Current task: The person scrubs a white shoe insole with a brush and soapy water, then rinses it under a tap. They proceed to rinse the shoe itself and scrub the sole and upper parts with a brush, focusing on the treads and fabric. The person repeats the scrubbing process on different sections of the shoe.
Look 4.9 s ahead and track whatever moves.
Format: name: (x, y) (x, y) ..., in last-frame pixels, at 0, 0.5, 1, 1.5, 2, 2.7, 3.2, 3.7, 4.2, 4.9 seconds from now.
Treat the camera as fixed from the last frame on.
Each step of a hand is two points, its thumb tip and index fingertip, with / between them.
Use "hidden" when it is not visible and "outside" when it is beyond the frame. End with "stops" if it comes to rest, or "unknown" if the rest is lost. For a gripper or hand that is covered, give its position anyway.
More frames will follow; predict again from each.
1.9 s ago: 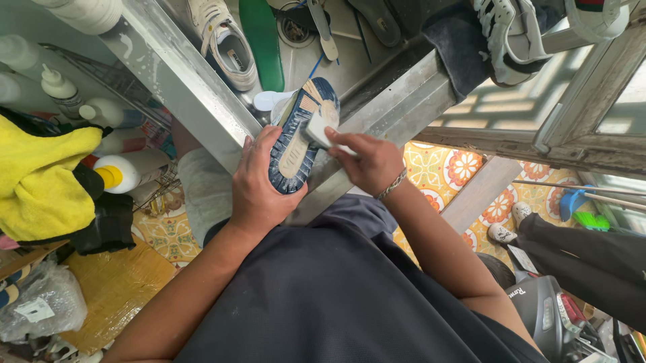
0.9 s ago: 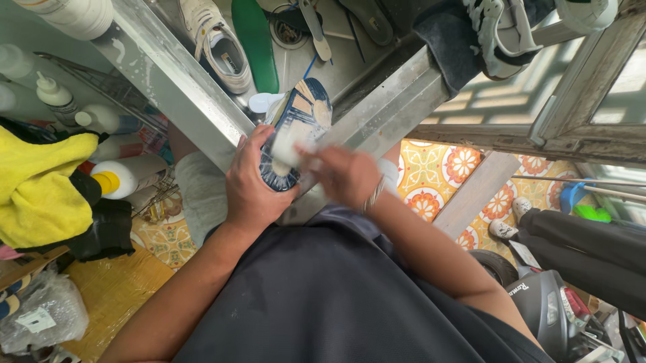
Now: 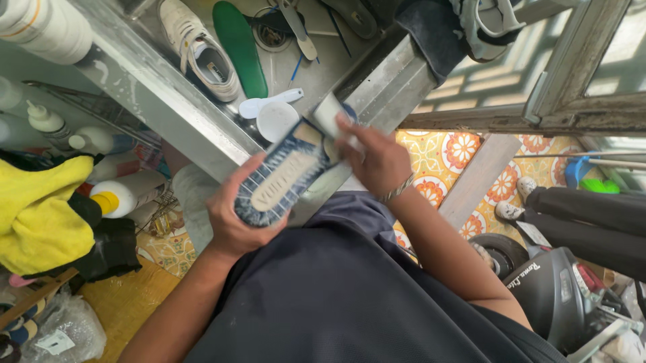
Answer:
white sneaker with blue sole: (293, 166) (295, 170) (293, 167) (298, 169) (298, 163) (298, 159) (298, 158) (294, 158) (296, 151) (291, 147)
white scrub brush: (335, 120) (307, 137) (337, 118) (322, 144) (359, 122) (362, 118) (293, 153) (329, 97) (280, 168) (267, 192)
right hand: (335, 152)/(331, 126) (333, 159)/(322, 139) (340, 151)/(334, 123) (346, 159)/(341, 138) (357, 152)/(354, 129) (360, 152)/(356, 128) (324, 159)/(310, 135) (343, 130)/(334, 113) (321, 171)/(304, 156) (310, 185)/(287, 168)

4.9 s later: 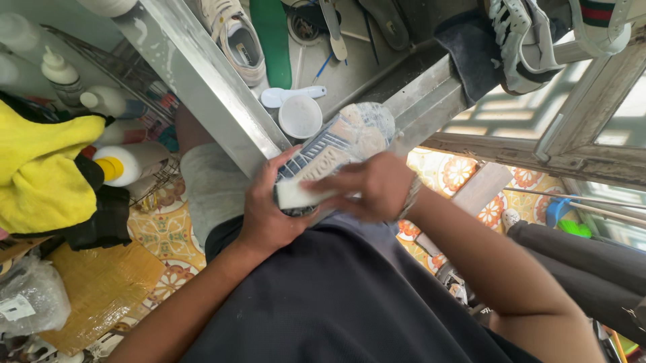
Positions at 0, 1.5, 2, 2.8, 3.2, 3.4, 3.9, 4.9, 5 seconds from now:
white sneaker with blue sole: (332, 153) (334, 159) (334, 161) (338, 158) (335, 158) (339, 157) (334, 161) (332, 180) (329, 178)
white scrub brush: (299, 194) (367, 144) (378, 116) (375, 133) (394, 131) (360, 159) (408, 117) (401, 82) (426, 91)
left hand: (321, 199)/(296, 148) (323, 199)/(298, 150) (325, 199)/(303, 152) (325, 201)/(304, 154) (325, 201)/(304, 154) (324, 201)/(303, 154) (322, 205)/(295, 160) (343, 153)/(368, 93) (334, 160)/(361, 104)
right hand: (341, 193)/(323, 173) (380, 161)/(377, 140) (384, 142)/(383, 119) (384, 151)/(385, 129) (388, 158)/(390, 134) (378, 173)/(381, 148) (399, 143)/(414, 118) (374, 124)/(373, 93) (402, 133)/(422, 94)

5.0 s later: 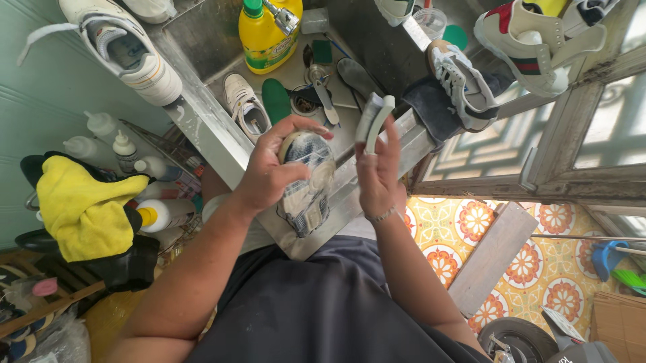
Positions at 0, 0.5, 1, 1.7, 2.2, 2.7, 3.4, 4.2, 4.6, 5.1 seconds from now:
white sneaker with blue sole: (306, 182) (308, 171) (315, 169) (313, 173) (305, 180) (312, 172) (311, 166) (315, 160) (316, 152) (320, 155)
white scrub brush: (374, 123) (313, 178) (330, 161) (341, 155) (332, 162) (327, 176) (339, 161) (335, 172) (319, 185) (334, 173)
left hand: (307, 169)/(321, 131) (278, 120)/(310, 122) (289, 122)/(316, 119) (296, 120)/(318, 121) (291, 118)/(315, 120) (288, 117)/(312, 119) (319, 128)/(317, 106) (316, 119)/(311, 97) (304, 110)/(309, 98) (317, 118)/(312, 101)
right hand: (363, 154)/(373, 126) (329, 195)/(329, 160) (337, 188)/(338, 150) (342, 182)/(347, 151) (332, 193)/(336, 158) (334, 197)/(334, 164) (335, 189)/(339, 156) (333, 202)/(337, 169) (333, 204)/(334, 169) (335, 199)/(338, 169)

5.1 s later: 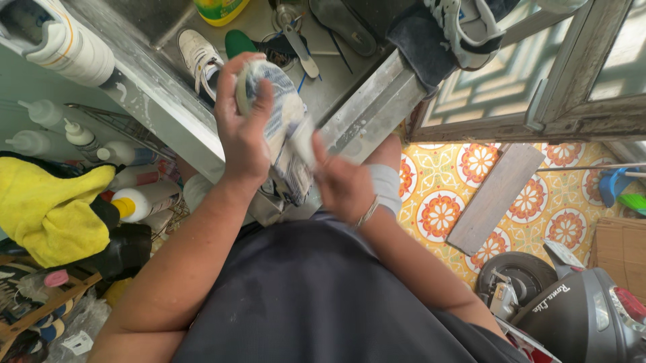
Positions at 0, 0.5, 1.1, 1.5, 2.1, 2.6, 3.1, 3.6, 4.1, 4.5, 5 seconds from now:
white sneaker with blue sole: (280, 129) (280, 130) (271, 126) (266, 124) (259, 120) (210, 175) (200, 155) (208, 152) (257, 150) stops
white scrub brush: (305, 145) (311, 147) (294, 167) (305, 168) (287, 162) (323, 108) (299, 104) (279, 101) (307, 124) (300, 149) (287, 130)
left hand: (266, 84)/(261, 62) (274, 93)/(261, 67) (264, 97)/(247, 64) (260, 98)/(242, 65) (250, 95)/(226, 63) (202, 180)/(168, 149) (202, 208)/(161, 207) (210, 216)/(189, 193) (259, 205)/(255, 182) (263, 208)/(261, 183) (262, 206)/(262, 182)
right hand: (311, 173)/(308, 141) (316, 166)/(318, 129) (308, 183)/(306, 149) (313, 182)/(310, 149) (305, 179)/(300, 145) (328, 132)/(328, 99) (274, 131)/(279, 127) (304, 121)/(289, 102) (323, 147)/(309, 125) (332, 154)/(311, 136) (311, 151)/(298, 135)

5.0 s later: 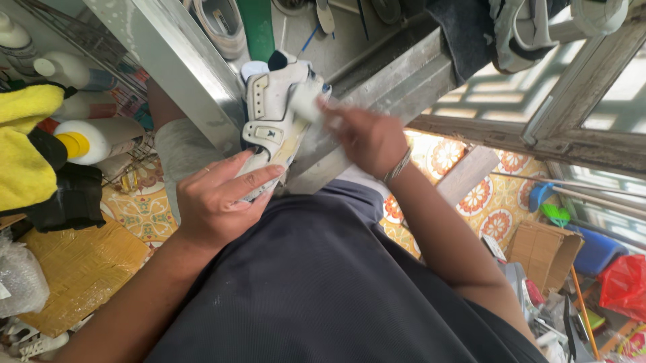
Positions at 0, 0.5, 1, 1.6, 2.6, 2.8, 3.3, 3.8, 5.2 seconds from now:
white sneaker with blue sole: (280, 123) (284, 120) (284, 117) (284, 119) (292, 116) (301, 110) (304, 104) (300, 120) (258, 142)
white scrub brush: (310, 104) (342, 90) (319, 127) (321, 132) (325, 135) (316, 158) (322, 156) (343, 113) (329, 113)
left hand: (268, 188)/(279, 163) (269, 188)/(280, 162) (269, 186)/(280, 161) (271, 187)/(282, 163) (285, 177)/(265, 150) (293, 168)/(273, 135) (292, 164)/(297, 132) (286, 178)/(295, 149) (235, 201)/(231, 169)
right hand: (330, 134)/(322, 113) (351, 120)/(347, 100) (350, 142)/(336, 117) (349, 149)/(339, 128) (339, 165)/(328, 138) (343, 172)/(328, 148) (345, 176)/(337, 147) (353, 145)/(347, 121) (338, 146)/(332, 119)

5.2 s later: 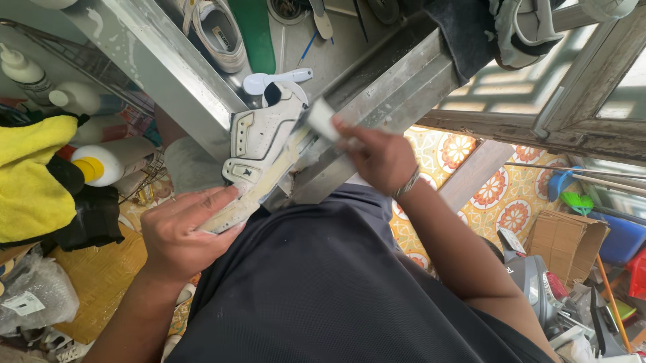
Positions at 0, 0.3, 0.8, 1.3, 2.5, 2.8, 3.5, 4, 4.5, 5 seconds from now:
white sneaker with blue sole: (258, 157) (258, 155) (257, 151) (247, 131) (339, 138) (338, 142) (332, 152) (312, 144) (306, 139) (307, 137)
white scrub brush: (326, 122) (308, 124) (316, 112) (335, 126) (373, 175) (377, 163) (375, 159) (340, 155) (317, 165) (325, 164)
left hand: (241, 216)/(234, 186) (242, 214)/(238, 183) (239, 209)/(235, 179) (267, 180)/(254, 110) (344, 182)/(374, 102) (338, 185)/(369, 106) (330, 189)/(332, 112) (317, 196)/(306, 126) (311, 192)/(303, 135) (313, 186)/(303, 124)
right hand: (338, 153)/(329, 127) (331, 156)/(315, 138) (339, 136)/(326, 112) (348, 149)/(340, 131) (389, 190)/(390, 167) (389, 179)/(393, 156) (377, 179)/(377, 156) (352, 172)/(348, 149) (341, 177)/(336, 155) (346, 184)/(341, 161)

